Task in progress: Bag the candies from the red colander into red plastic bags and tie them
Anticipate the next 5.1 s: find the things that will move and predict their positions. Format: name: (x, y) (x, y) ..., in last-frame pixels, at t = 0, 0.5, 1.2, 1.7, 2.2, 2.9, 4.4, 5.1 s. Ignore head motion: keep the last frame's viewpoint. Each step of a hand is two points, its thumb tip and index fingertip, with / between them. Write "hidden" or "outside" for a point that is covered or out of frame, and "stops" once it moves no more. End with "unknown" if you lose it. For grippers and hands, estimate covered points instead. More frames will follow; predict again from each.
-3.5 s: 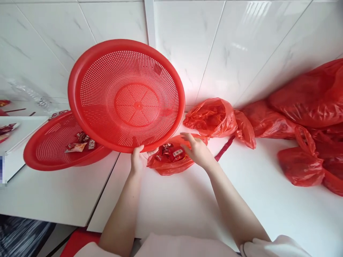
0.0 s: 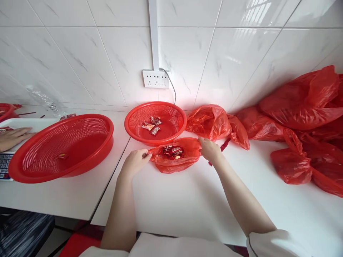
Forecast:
red plastic bag of candies: (176, 155) (182, 147) (183, 153) (189, 145) (182, 162) (176, 145) (184, 143) (186, 154)
left hand: (152, 154)/(146, 162) (142, 126)/(141, 116) (164, 144)/(152, 151) (159, 121)/(167, 126) (186, 152)/(192, 152) (172, 129)/(184, 129) (184, 141)/(191, 147) (166, 143)/(168, 148)
right hand: (201, 148)/(199, 142) (218, 125)/(211, 123) (205, 140)/(202, 133) (235, 120)/(223, 127) (172, 155)/(169, 151) (196, 156)/(193, 158) (199, 130)/(198, 128) (217, 141)/(213, 141)

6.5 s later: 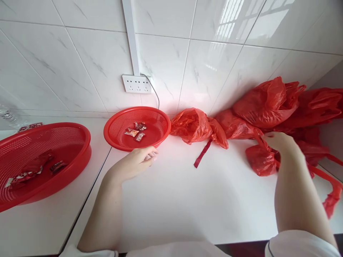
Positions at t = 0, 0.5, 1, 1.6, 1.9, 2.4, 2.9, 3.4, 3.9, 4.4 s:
red plastic bag with handles: hidden hidden hidden hidden hidden (176, 133) (142, 121) (164, 134) (171, 147) (174, 161)
red bag stuffed with spare bags: (192, 126) (191, 125) (193, 130) (194, 132) (195, 129) (192, 141) (205, 135) (206, 131) stops
left hand: (157, 157)/(159, 156) (156, 158)/(159, 157) (159, 155)/(162, 154) (162, 156)/(164, 155) (161, 155)/(163, 155) (167, 147)/(165, 137) (119, 125)/(124, 119) (145, 132)/(155, 131) (131, 144)/(138, 128) (153, 145)/(159, 142)
right hand: (250, 131)/(255, 134) (180, 125)/(176, 124) (189, 123)/(188, 121) (187, 133)/(188, 131) (191, 130)/(190, 130) (175, 158)/(172, 156) (184, 139)/(182, 137) (171, 147)/(170, 142) (199, 127)/(198, 128) (188, 154)/(179, 145)

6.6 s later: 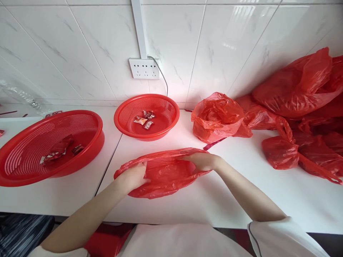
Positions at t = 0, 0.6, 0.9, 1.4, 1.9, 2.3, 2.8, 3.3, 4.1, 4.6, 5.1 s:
smaller red colander: (147, 117) (147, 117) (147, 117) (147, 117) (145, 117) (149, 108) (165, 108) (160, 104) (159, 104) (163, 105) (143, 100)
red plastic bag with handles: (163, 173) (164, 169) (161, 168) (163, 163) (166, 159) stops
orange and white snack packet: (140, 121) (140, 121) (140, 121) (140, 121) (138, 120) (139, 113) (153, 128) (170, 125) (168, 155) stops
shiny red wrapped candy: hidden hidden hidden hidden hidden hidden hidden hidden (167, 127) (166, 130) (160, 159)
white packet with red characters: (148, 125) (148, 125) (148, 125) (148, 125) (147, 124) (151, 119) (158, 130) (166, 142) hidden hidden (159, 134)
left hand: (146, 177)/(148, 164) (152, 172)/(154, 160) (150, 174)/(163, 160) (155, 168)/(158, 153) (143, 134)/(148, 134) (148, 143)/(153, 139) (161, 149)/(166, 144) (157, 147)/(161, 142) (160, 148)/(163, 141) (160, 147)/(163, 143) (151, 143)/(155, 138)
right hand: (188, 167)/(179, 162) (185, 166)/(176, 157) (176, 175)/(164, 160) (183, 173)/(171, 152) (166, 160)/(161, 154) (173, 148)/(166, 143) (163, 137)/(162, 132) (170, 129)/(167, 131) (160, 146)/(157, 131) (170, 128)/(165, 124) (166, 142)/(162, 140)

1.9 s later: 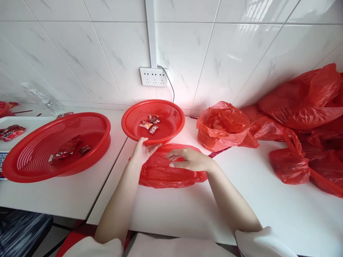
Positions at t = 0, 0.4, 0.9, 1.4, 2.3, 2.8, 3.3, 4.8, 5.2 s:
smaller red colander: (153, 122) (158, 114) (173, 115) (168, 111) (167, 111) (170, 112) (153, 106) (162, 111) (164, 111)
orange and white snack packet: (146, 125) (147, 117) (160, 133) (177, 131) (176, 161) stops
shiny red wrapped candy: hidden hidden hidden hidden (173, 132) (172, 134) (166, 161) stops
white packet with red characters: (153, 129) (157, 124) (164, 135) (171, 147) hidden hidden (165, 139) (178, 134) (191, 125)
left hand: (149, 138)/(154, 139) (154, 147)/(159, 144) (167, 154)/(171, 149) (163, 152)/(167, 148) (165, 153)/(169, 146) (165, 153)/(169, 149) (157, 148)/(161, 143) (161, 149)/(165, 142) (161, 150)/(166, 146)
right hand: (173, 166)/(167, 160) (179, 154)/(173, 148) (169, 143)/(168, 137) (177, 135)/(174, 137) (166, 152)/(163, 136) (177, 134)/(171, 130) (172, 148)/(168, 146) (182, 132)/(176, 128) (210, 123)/(188, 113)

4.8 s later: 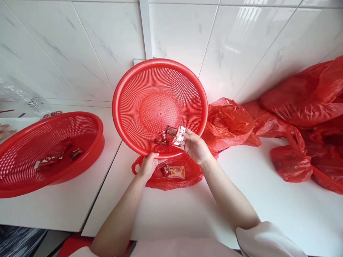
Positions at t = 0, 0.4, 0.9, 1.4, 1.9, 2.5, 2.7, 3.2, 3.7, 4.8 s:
smaller red colander: (160, 110) (162, 110) (163, 110) (164, 110) (141, 102) (174, 110) (163, 105) (131, 99) (160, 104) (147, 106)
white packet with red characters: (179, 136) (194, 126) (197, 134) (195, 134) (178, 170) stops
red packet with round white logo: hidden hidden hidden hidden (154, 137) (172, 142) (175, 137) (174, 149) (164, 175) (164, 175)
small orange-red candy: hidden hidden hidden hidden (165, 130) (163, 130) (162, 130) (160, 130) (173, 140) (174, 155)
tiny dark wrapped candy: hidden hidden hidden hidden hidden hidden hidden (151, 130) (165, 134) (157, 137)
left hand: (160, 152)/(164, 144) (160, 153)/(165, 148) (161, 153)/(166, 149) (161, 153)/(165, 147) (154, 149)/(155, 139) (169, 158)/(174, 148) (163, 154)/(166, 144) (146, 147)/(148, 142) (159, 153)/(165, 148) (152, 149)/(156, 146)
right hand: (183, 134)/(176, 129) (217, 124)/(190, 112) (215, 125)/(188, 113) (210, 124)/(185, 117) (177, 151)/(175, 153) (174, 139)/(171, 140) (180, 134)/(175, 136) (175, 147)/(169, 148) (174, 144)/(170, 143) (178, 143)/(176, 147)

